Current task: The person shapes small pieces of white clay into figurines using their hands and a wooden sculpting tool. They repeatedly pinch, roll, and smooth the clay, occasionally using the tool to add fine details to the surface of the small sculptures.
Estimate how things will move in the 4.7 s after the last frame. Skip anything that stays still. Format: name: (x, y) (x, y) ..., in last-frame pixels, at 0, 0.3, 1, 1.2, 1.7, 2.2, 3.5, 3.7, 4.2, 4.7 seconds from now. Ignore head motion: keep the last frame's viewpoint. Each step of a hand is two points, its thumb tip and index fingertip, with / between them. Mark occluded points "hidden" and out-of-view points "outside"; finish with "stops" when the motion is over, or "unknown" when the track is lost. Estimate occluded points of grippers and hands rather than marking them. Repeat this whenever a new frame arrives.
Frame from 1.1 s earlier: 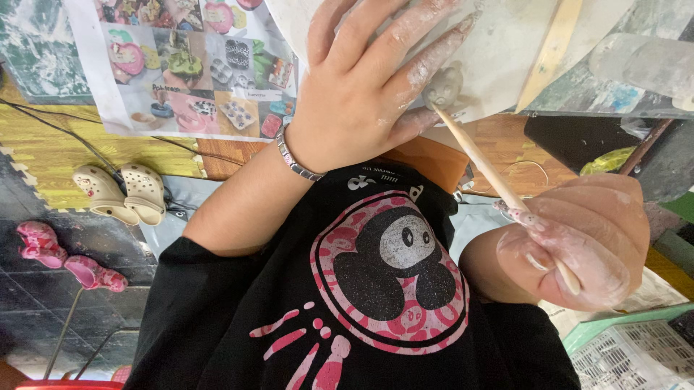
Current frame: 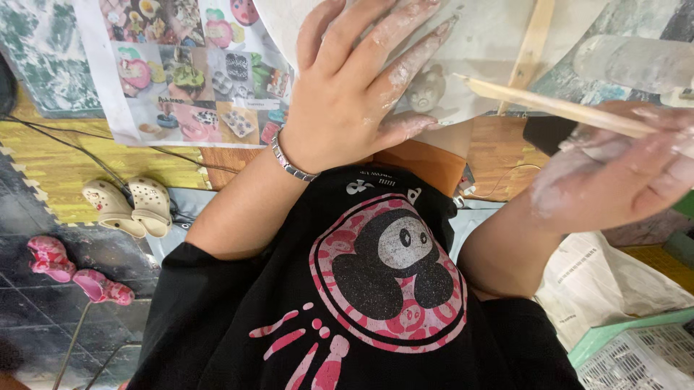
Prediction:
pointed wooden sculpting tool: (569, 110) (553, 105) (575, 123) (555, 144) (490, 176) (491, 176) (486, 180) (488, 178) (491, 175) (548, 173)
left hand: (406, 127)/(435, 33) (419, 129)/(439, 36) (428, 119)/(446, 45) (422, 103)/(450, 46) (407, 117)/(448, 43) (404, 116)/(447, 44) (407, 113)/(434, 51) (405, 114)/(432, 54) (401, 115)/(428, 56) (413, 119)/(438, 42)
right hand: (653, 144)/(651, 130) (646, 127)/(633, 115) (655, 155)/(646, 141) (624, 176)/(624, 157) (516, 214)/(518, 197) (522, 213)/(529, 197) (520, 214)/(518, 206) (524, 217)/(525, 204) (524, 208)/(521, 197) (598, 216)/(602, 195)

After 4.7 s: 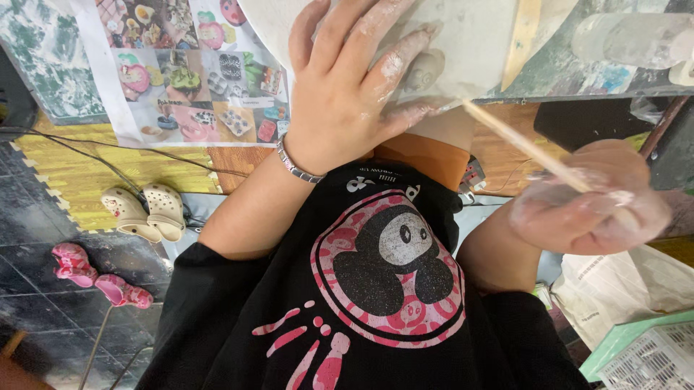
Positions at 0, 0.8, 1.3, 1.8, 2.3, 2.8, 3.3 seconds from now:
pointed wooden sculpting tool: (548, 161) (572, 155) (555, 135) (537, 113) (506, 50) (497, 38) (490, 28)
left hand: (405, 112)/(421, 33) (392, 102)/(405, 47) (389, 109)/(398, 30) (395, 117)/(419, 46) (396, 130)/(400, 50) (392, 130)/(401, 46) (396, 129)/(402, 45)
right hand: (602, 204)/(606, 181) (641, 199)/(621, 180) (621, 171)/(621, 154) (575, 162)/(585, 144) (546, 95)/(571, 81) (526, 73)/(547, 61) (476, 76)/(503, 40)

